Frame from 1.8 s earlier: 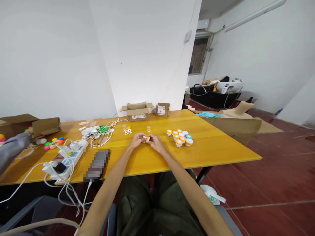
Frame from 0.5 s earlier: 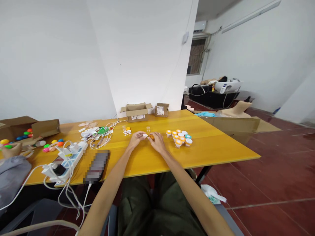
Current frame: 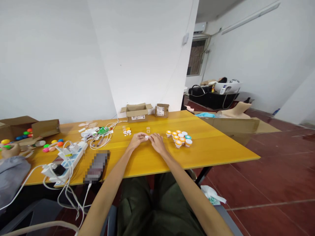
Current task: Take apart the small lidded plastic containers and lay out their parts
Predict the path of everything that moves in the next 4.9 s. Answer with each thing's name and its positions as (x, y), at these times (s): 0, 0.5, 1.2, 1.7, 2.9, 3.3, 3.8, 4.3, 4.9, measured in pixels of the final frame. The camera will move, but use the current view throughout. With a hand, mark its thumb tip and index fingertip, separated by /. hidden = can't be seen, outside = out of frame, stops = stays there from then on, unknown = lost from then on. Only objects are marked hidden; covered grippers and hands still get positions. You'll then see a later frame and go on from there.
left hand: (149, 140)/(147, 137) (149, 141)/(147, 137) (149, 140)/(148, 136) (149, 139)/(147, 137) (149, 138)/(146, 136) (149, 139)/(147, 137) (149, 140)/(147, 138) (142, 136)/(143, 136) (141, 139)/(142, 136)

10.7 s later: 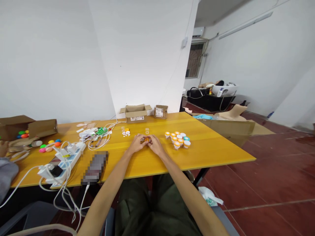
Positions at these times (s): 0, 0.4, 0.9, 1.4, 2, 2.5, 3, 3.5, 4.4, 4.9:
left hand: (148, 141)/(148, 139) (147, 142)/(148, 139) (147, 141)/(148, 139) (144, 136)/(146, 134) (143, 137)/(142, 134) (148, 139)/(147, 138) (148, 144)/(149, 144) (148, 142)/(148, 142) (148, 141)/(149, 140) (145, 141)/(147, 141)
right hand: (147, 143)/(144, 139) (147, 143)/(144, 140) (146, 143)/(144, 140) (147, 142)/(145, 139) (145, 143)/(144, 141) (148, 139)/(146, 136) (152, 139)/(152, 138) (152, 138)/(150, 137) (147, 139)/(147, 138) (148, 140)/(146, 139)

